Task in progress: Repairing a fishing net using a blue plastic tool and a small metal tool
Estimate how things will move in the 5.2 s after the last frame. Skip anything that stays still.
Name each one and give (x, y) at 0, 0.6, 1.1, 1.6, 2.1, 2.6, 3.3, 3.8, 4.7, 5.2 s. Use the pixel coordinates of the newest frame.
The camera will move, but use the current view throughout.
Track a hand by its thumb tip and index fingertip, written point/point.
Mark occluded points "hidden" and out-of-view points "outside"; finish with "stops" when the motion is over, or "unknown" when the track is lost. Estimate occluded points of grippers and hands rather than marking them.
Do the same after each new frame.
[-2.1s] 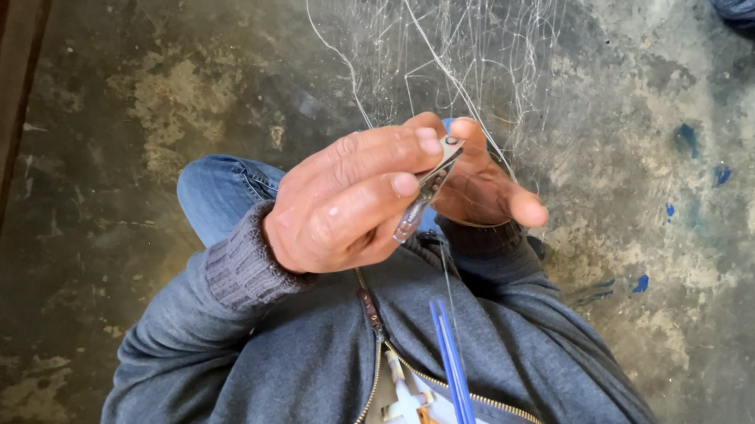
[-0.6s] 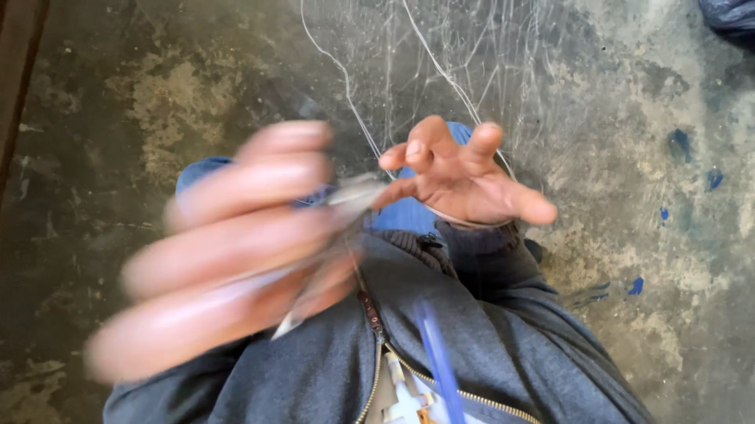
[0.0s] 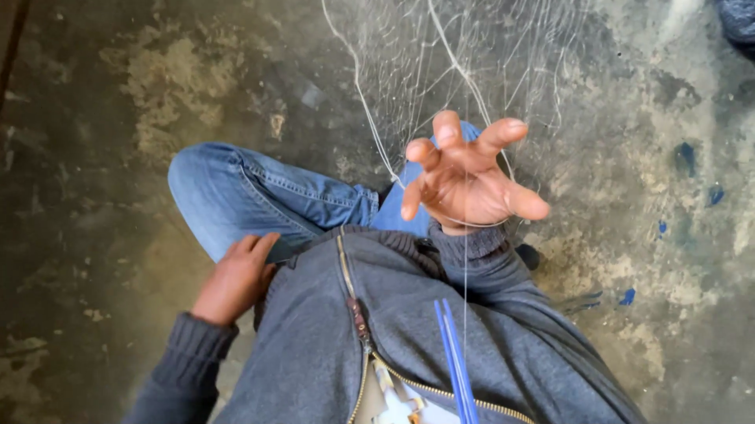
metal nail clipper: (214, 282) (267, 261) stops
blue plastic netting needle: (457, 363) (462, 337) (423, 353) (418, 188) (455, 180) (406, 398) (453, 121) (423, 204) (428, 101) (420, 100)
translucent fishing net with white cord: (454, 65) (477, 53) (494, 48) (469, 60) (454, 58) (444, 58) (463, 48) (456, 54) (471, 53) (469, 55)
left hand: (274, 271)/(277, 237) (441, 422)/(495, 413) (409, 326)/(436, 312) (411, 185)/(416, 170) (440, 181)/(456, 154) (421, 394)/(431, 366) (405, 95)/(442, 95) (410, 203)/(417, 197) (390, 98)/(414, 96) (386, 93)/(403, 101)
right hand: (544, 208)/(516, 130) (549, 230)/(561, 138) (560, 216)/(579, 135) (509, 237)/(525, 157) (504, 246)/(483, 159) (446, 209)/(473, 129) (474, 134)/(477, 121) (457, 150)/(485, 140) (473, 141)/(490, 128) (473, 139)/(489, 127)

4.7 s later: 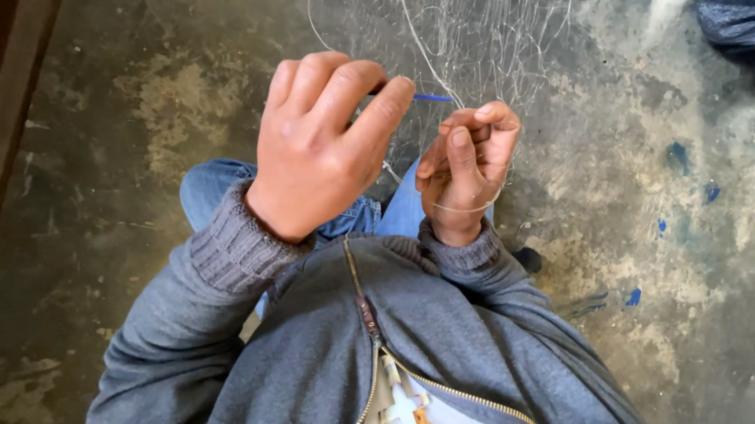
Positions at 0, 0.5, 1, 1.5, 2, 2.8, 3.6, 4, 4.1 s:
blue plastic netting needle: (418, 97) (411, 95) (439, 157) (411, 319) (312, 349) (444, 373) (398, 142) (424, 157) (445, 182)
translucent fishing net with white cord: (454, 53) (453, 55) (451, 58) (438, 70) (440, 75) (445, 75) (446, 68) (440, 65) (433, 65)
left hand: (382, 90)/(403, 88) (379, 85)/(394, 94) (432, 153)/(445, 128) (412, 335)/(423, 332) (348, 328)/(354, 295) (424, 366)/(453, 347) (369, 130)/(385, 119) (405, 164)/(415, 130) (420, 162)/(435, 160)
right hand: (462, 132)/(477, 121) (462, 131)/(476, 120) (458, 143)/(473, 127) (465, 202)/(471, 137) (432, 197)/(469, 149) (430, 185)/(468, 150) (456, 146)/(464, 137) (441, 155)/(451, 143) (429, 161)/(445, 145)

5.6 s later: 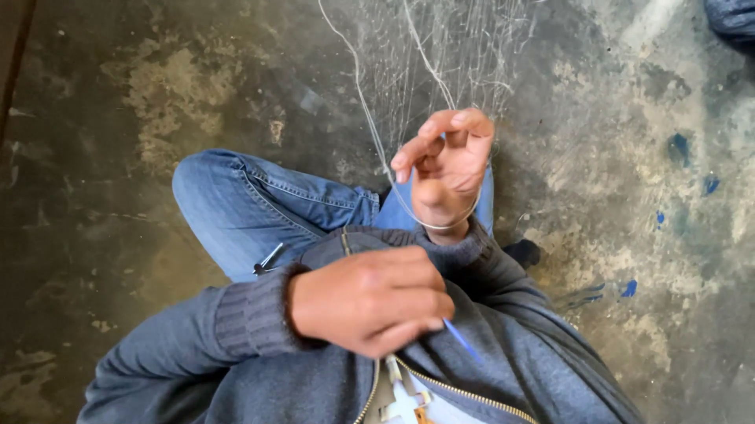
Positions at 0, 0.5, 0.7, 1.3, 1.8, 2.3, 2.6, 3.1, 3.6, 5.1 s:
blue plastic netting needle: (452, 330) (397, 140) (415, 170) (360, 316) (270, 185) (328, 94) (341, 94) (328, 114) (297, 70) (551, 363)
translucent fishing net with white cord: (436, 61) (445, 64) (439, 64) (437, 65) (452, 65) (467, 65) (474, 68) (468, 67) (464, 66) (451, 63)
left hand: (431, 323)/(447, 316) (381, 139)/(377, 137) (405, 162)/(400, 160) (379, 326)/(373, 335) (267, 202)/(268, 178) (371, 106)/(406, 80) (390, 104)/(401, 118) (370, 119)/(383, 133) (326, 91)/(344, 48) (521, 358)/(543, 338)
right hand: (425, 194)/(457, 128) (465, 222)/(472, 134) (493, 221)/(464, 141) (462, 205)/(467, 135) (549, 259)/(541, 136) (560, 245)/(499, 127) (576, 230)/(521, 127) (580, 222)/(539, 123) (549, 230)/(518, 143) (563, 218)/(529, 139)

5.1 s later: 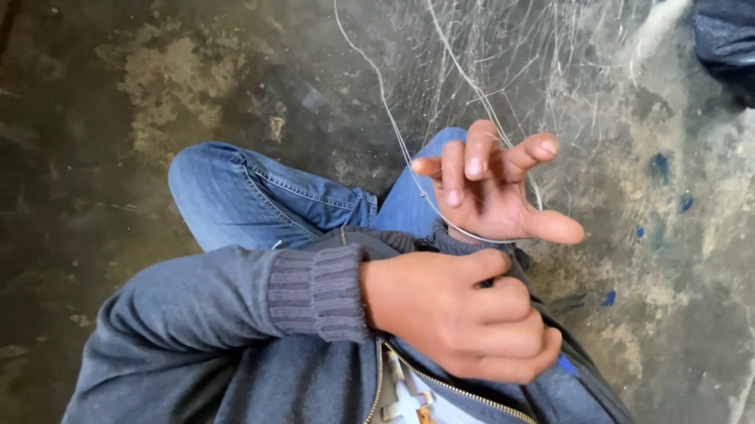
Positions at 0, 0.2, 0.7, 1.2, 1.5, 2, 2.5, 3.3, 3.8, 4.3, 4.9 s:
blue plastic netting needle: (564, 363) (532, 353) (334, 379) (414, 261) (469, 181) (466, 171) (476, 257) (414, 230) (464, 286) (465, 296) (550, 291)
translucent fishing net with white cord: (472, 68) (470, 69) (478, 76) (489, 73) (491, 72) (498, 77) (486, 74) (483, 76) (496, 73) (505, 65) (497, 68)
left hand: (535, 357)/(555, 338) (523, 336)/(515, 332) (323, 364)/(329, 375) (446, 104)/(425, 119) (472, 185)/(467, 176) (458, 152)/(443, 153) (450, 283)/(497, 231) (405, 244)/(420, 221) (453, 271)/(474, 259) (461, 281)/(481, 269) (531, 291)/(551, 255)
right hand: (569, 224)/(546, 147) (547, 216)/(556, 142) (504, 196)/(559, 145) (491, 216)/(558, 168) (489, 220)/(552, 167) (491, 221)/(557, 167) (484, 217)/(547, 158) (557, 214)/(567, 153) (560, 213)/(567, 155) (537, 199)/(548, 147) (491, 174)/(537, 143)

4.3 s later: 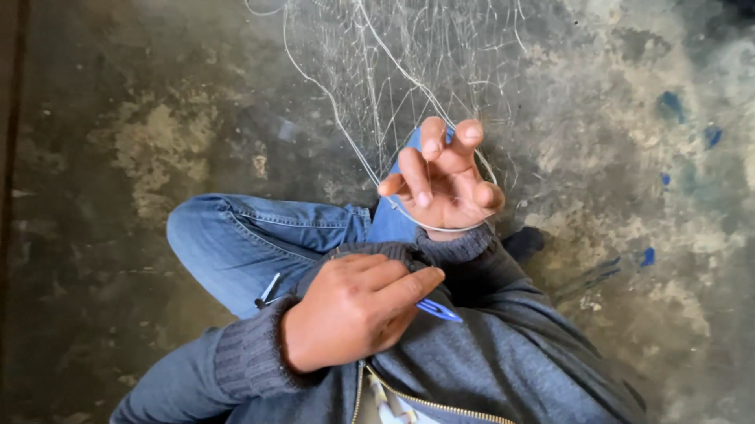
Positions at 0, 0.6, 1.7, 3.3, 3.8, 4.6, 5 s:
blue plastic netting needle: (427, 306) (511, 284) (367, 131) hidden (403, 336) (362, 143) (402, 159)
translucent fishing net with white cord: (407, 71) (407, 73) (397, 63) (383, 75) (394, 83) (405, 75) (393, 72)
left hand: (421, 291)/(438, 275) (493, 288)/(504, 247) (344, 121)/(338, 122) unknown
right hand: (481, 192)/(471, 140) (435, 176)/(470, 135) (418, 143)/(423, 131) (407, 159)/(415, 144) (407, 179)/(438, 161) (428, 149)/(441, 139) (418, 165)/(426, 148)

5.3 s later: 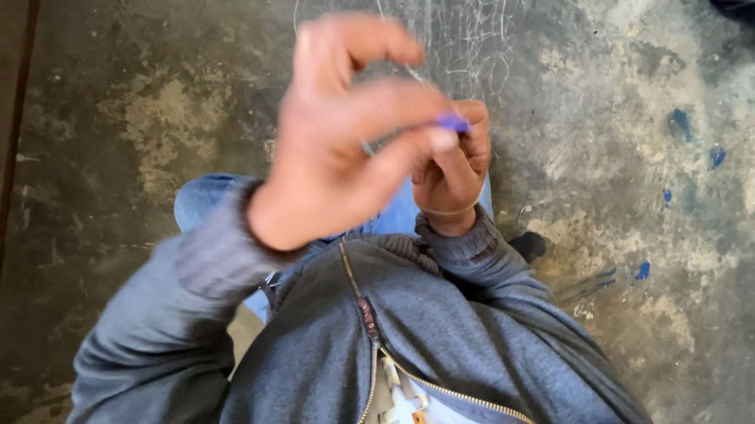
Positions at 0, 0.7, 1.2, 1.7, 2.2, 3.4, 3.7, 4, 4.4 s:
blue plastic netting needle: (448, 122) (22, 397) (300, 127) (335, 125) (331, 111) (327, 166) (302, 178) (271, 115) (341, 79)
translucent fishing net with white cord: (448, 53) (428, 63) (419, 57) (413, 55) (406, 50) (430, 61) (432, 53) (452, 50) (430, 28)
left hand: (451, 130)/(450, 112) (152, 380)/(180, 412) (287, 114)/(304, 113) (337, 120)/(348, 118) (334, 114)/(343, 113) (333, 176)/(336, 175) (303, 186)/(312, 184) (283, 140)/(290, 118) (339, 84)/(351, 88)
right hand: (442, 135)/(436, 132) (512, 163)/(456, 131) (517, 114)/(457, 105) (511, 116)/(460, 101) (523, 127)/(468, 100) (561, 160)/(584, 85) (559, 170)/(577, 103) (529, 160)/(530, 104) (453, 154)/(484, 92)

